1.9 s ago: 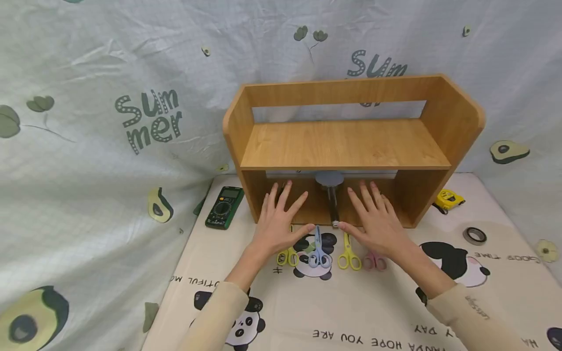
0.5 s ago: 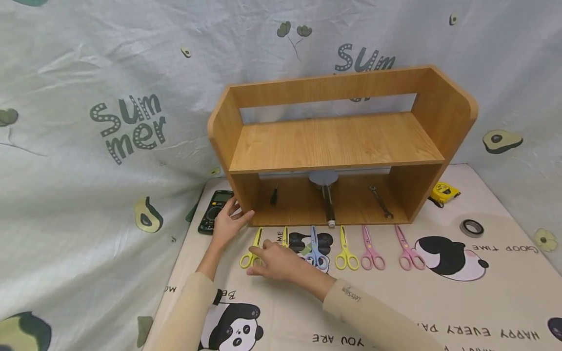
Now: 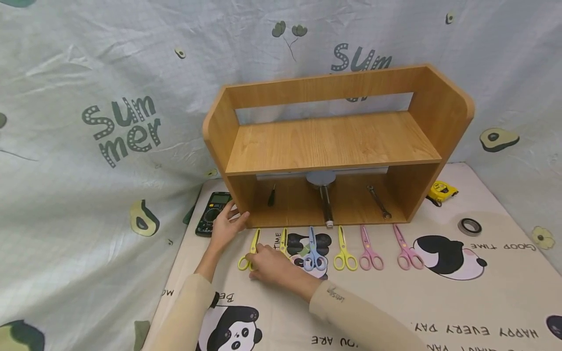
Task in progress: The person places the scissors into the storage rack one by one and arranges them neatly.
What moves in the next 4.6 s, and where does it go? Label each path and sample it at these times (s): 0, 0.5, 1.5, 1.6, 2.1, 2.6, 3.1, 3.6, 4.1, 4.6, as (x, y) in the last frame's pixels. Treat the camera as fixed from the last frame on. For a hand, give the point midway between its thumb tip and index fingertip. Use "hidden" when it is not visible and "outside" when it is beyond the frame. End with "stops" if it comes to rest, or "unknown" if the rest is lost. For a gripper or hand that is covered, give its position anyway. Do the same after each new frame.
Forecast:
yellow scissors: (252, 252) (252, 251) (251, 250) (251, 250) (250, 250) (250, 249) (252, 249) (269, 248) (274, 226) (267, 166)
right hand: (245, 269) (244, 268) (247, 262) (246, 262) (245, 263) (245, 263) (248, 267) (265, 267) (271, 245) (263, 179)

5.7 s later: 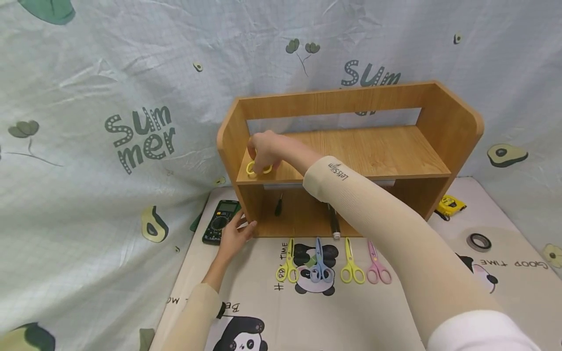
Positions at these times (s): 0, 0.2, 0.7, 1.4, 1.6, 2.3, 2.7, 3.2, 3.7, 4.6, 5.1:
right hand: (252, 166) (254, 168) (252, 169) (252, 170) (250, 165) (253, 176) (267, 230) (281, 265) (279, 273) stops

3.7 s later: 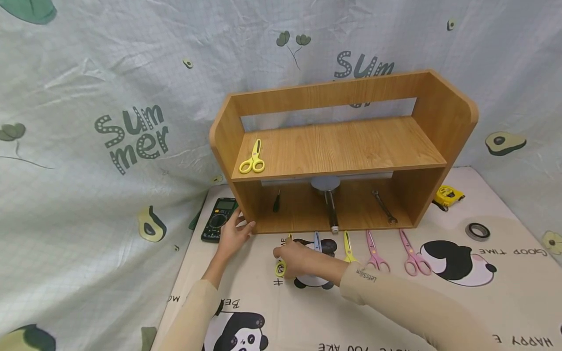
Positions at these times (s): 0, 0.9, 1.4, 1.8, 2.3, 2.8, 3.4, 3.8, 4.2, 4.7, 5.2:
yellow scissors: (285, 259) (286, 260) (286, 259) (286, 259) (286, 259) (286, 257) (286, 252) (292, 239) (293, 202) (289, 164) (287, 153)
right hand: (277, 269) (281, 268) (278, 266) (277, 267) (279, 267) (281, 266) (284, 268) (291, 260) (293, 219) (284, 166) (279, 155)

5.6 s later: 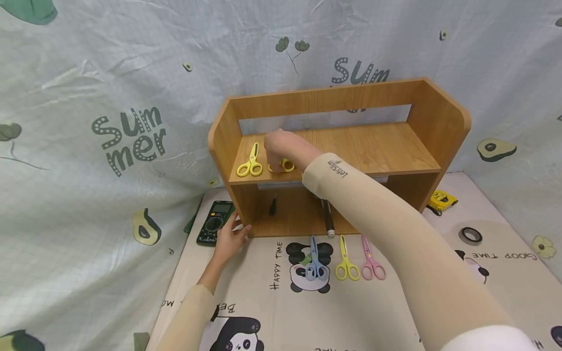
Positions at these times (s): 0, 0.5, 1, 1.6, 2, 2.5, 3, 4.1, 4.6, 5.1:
right hand: (277, 162) (278, 165) (278, 165) (271, 159) (269, 201) (296, 253) (306, 272) stops

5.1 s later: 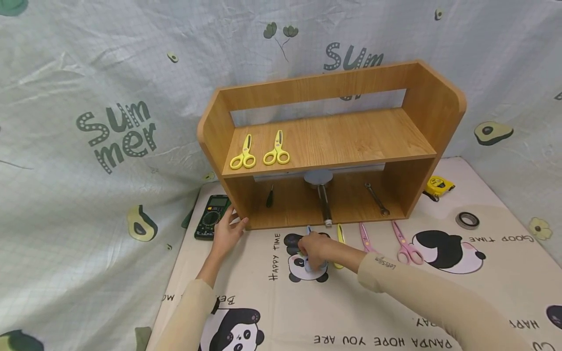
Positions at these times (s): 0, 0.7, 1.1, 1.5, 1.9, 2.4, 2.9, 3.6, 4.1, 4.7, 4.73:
light blue scissors: (310, 249) (309, 245) (310, 236) (309, 194) (309, 156) (307, 146) (308, 150) stops
right hand: (307, 262) (310, 268) (314, 253) (313, 211) (304, 163) (299, 149) stops

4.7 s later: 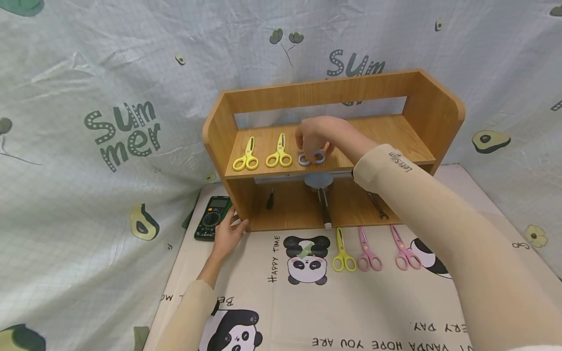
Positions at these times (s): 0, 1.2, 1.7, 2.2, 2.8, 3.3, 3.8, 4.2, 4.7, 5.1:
yellow scissors: (342, 253) (342, 253) (338, 253) (338, 253) (338, 254) (336, 254) (335, 254) (332, 256) (336, 245) (336, 211)
right hand: (302, 155) (325, 256) (333, 266) (330, 264) (331, 264) (330, 265) (330, 267) (331, 274) (338, 264) (340, 231)

